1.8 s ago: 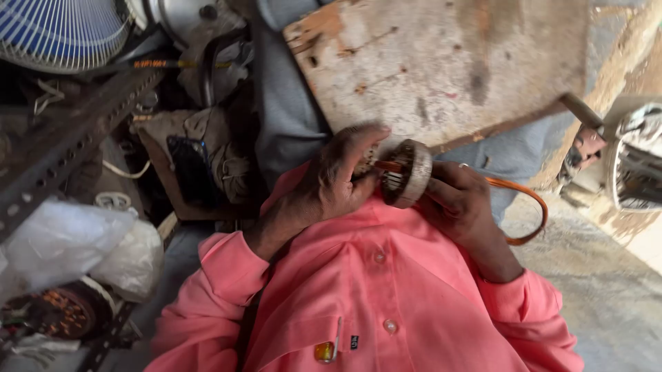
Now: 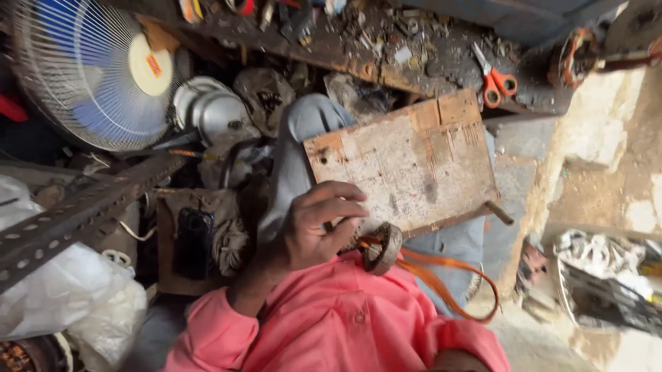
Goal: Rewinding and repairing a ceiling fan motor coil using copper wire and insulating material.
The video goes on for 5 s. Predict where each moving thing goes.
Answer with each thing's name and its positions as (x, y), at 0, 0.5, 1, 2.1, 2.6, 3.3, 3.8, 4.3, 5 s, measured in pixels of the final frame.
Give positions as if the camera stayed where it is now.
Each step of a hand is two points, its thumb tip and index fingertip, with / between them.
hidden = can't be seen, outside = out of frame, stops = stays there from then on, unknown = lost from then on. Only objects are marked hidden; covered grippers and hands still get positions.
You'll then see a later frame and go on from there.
orange-handled scissors: (492, 79) (492, 79) (492, 79) (492, 79) (492, 79) (492, 79) (501, 68) (503, 128) (428, 214)
small olive insulation paper piece: hidden hidden hidden hidden hidden hidden (419, 144) (428, 126) (438, 157)
left hand: (353, 218)/(359, 212) (388, 46)/(395, 48) (413, 34)/(414, 26) (295, 20)/(295, 10) unknown

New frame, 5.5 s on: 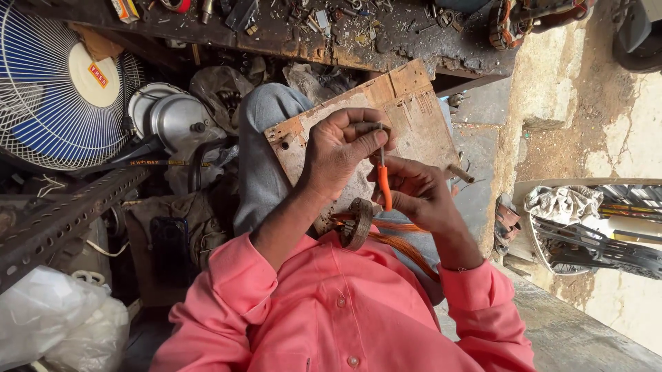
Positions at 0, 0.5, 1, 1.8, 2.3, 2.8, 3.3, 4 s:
round metal stator core: (356, 224) (356, 224) (356, 224) (356, 224) (363, 215) (361, 205) stops
copper wire coil: (405, 240) (405, 240) (405, 240) (405, 240) (469, 221) (470, 215) (467, 207) (467, 207)
orange-handled scissors: (383, 178) (399, 151) (408, 156) stops
small olive insulation paper piece: (373, 151) (354, 174) stops
narrow folded insulation paper strip: (372, 128) (386, 153) (401, 179) (412, 192) (392, 224) (378, 208) hidden hidden
left hand: (381, 135)/(379, 115) (355, 154)/(356, 149) (401, 192)/(416, 176) (399, 193)/(404, 179) (362, 243)/(386, 186) (362, 237)/(381, 177) stops
right hand: (389, 197)/(379, 159) (408, 163)/(412, 160) (416, 180)/(406, 167) (409, 201)/(421, 182) (403, 233)/(406, 221) (381, 222)/(385, 207) (379, 221)/(382, 205) (378, 227)/(376, 201)

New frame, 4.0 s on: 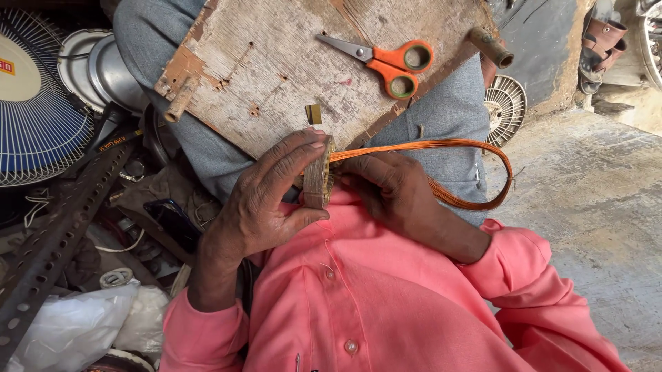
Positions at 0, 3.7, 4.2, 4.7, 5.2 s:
round metal stator core: (318, 174) (339, 156) (389, 110) (384, 115) (385, 113)
copper wire coil: (465, 155) (494, 148) (539, 141) (532, 141) (534, 136)
right hand: (354, 193)/(339, 166) (374, 135)/(362, 105) (372, 133)/(374, 79) (365, 131)/(367, 84) (366, 120)/(366, 82)

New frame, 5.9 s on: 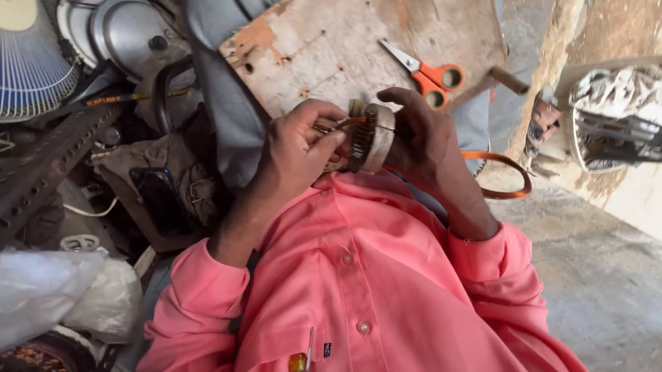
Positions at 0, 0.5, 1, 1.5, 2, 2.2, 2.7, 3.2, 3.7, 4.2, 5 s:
round metal stator core: (372, 138) (372, 144) (366, 143) (358, 150) (359, 153) (358, 155) (362, 137) (362, 133) (354, 133) stops
copper wire coil: (502, 170) (503, 157) (480, 172) (488, 173) (496, 177) (493, 178) (498, 160) (495, 152) (489, 155) (494, 143) (480, 150)
left hand: (341, 135)/(342, 116) (345, 148)/(349, 131) (344, 135)/(349, 119) (340, 135)/(347, 125) (345, 139)/(353, 122) (346, 139)/(352, 124) (352, 122)/(354, 115) (340, 123)/(346, 114) (332, 132)/(339, 120) (334, 126)/(341, 112) (342, 123)/(344, 109)
right hand: (378, 141)/(384, 98) (387, 134)/(375, 96) (368, 142)/(368, 102) (374, 144)/(370, 122) (371, 162)/(380, 132) (369, 166)/(379, 136) (378, 140)/(379, 128) (384, 145)/(379, 125) (386, 150)/(376, 115) (411, 171)/(400, 136) (384, 192)/(375, 154)

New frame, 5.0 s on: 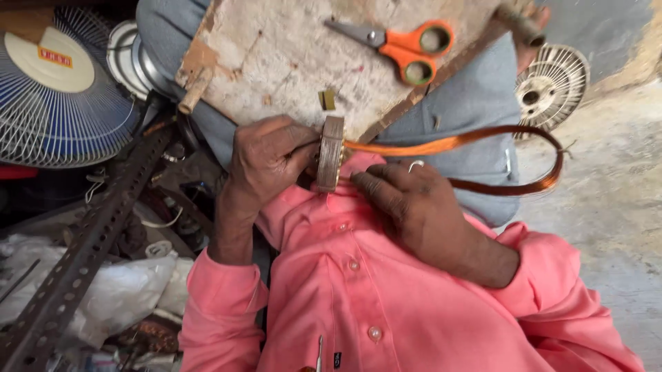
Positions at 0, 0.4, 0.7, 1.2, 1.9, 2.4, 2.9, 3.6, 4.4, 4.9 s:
round metal stator core: (331, 154) (321, 145) (329, 150) (329, 157) stops
copper wire coil: (491, 150) (497, 141) (489, 137) (495, 144) (495, 147) (496, 148) (498, 149) (497, 153) (502, 146) (505, 136)
left hand: (320, 144)/(316, 132) (314, 140)/(308, 133) (307, 139)/(306, 133) (315, 140)/(311, 131) (315, 140)/(310, 131) (315, 142)/(311, 131) (314, 142)/(310, 134) stops
right hand: (376, 211)/(355, 175) (368, 196)/(341, 159) (372, 194)/(352, 164) (370, 198)/(356, 174) (370, 195)/(354, 170) (369, 190)/(354, 162) (367, 188)/(352, 152) (359, 187)/(350, 151) (384, 193)/(375, 157) (359, 163)/(352, 129)

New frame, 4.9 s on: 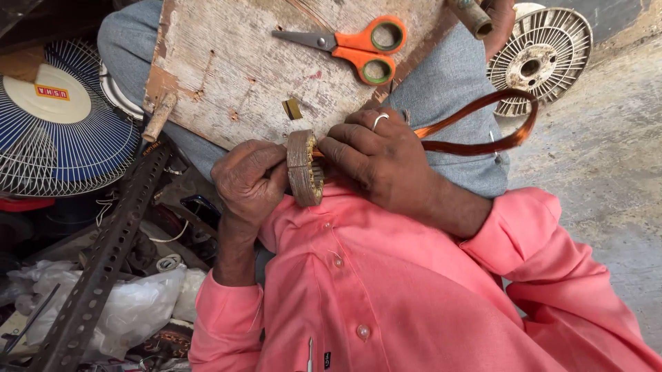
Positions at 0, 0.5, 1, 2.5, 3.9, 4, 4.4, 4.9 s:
round metal stator core: (305, 168) (304, 174) (304, 173) (299, 170) (326, 193) (334, 199) (407, 213) (640, 352)
copper wire coil: (481, 124) (470, 119) (465, 114) (453, 98) (465, 146) (472, 151) (531, 184) (489, 286)
small olive insulation paper piece: (292, 109) (292, 109) (292, 109) (292, 109) hidden hidden (307, 121) (303, 119)
left hand: (287, 156)/(282, 151) (288, 161)/(284, 155) (285, 165)/(287, 156) (288, 163)/(282, 151) (283, 139)/(289, 135) (282, 139)/(289, 137) (295, 138)/(296, 125) (291, 133)/(290, 125)
right hand: (335, 170)/(321, 138) (338, 173)/(321, 143) (341, 172)/(322, 142) (326, 172)/(315, 150) (338, 186)/(309, 155) (346, 191)/(317, 159) (418, 205)/(393, 170) outside/(658, 240)

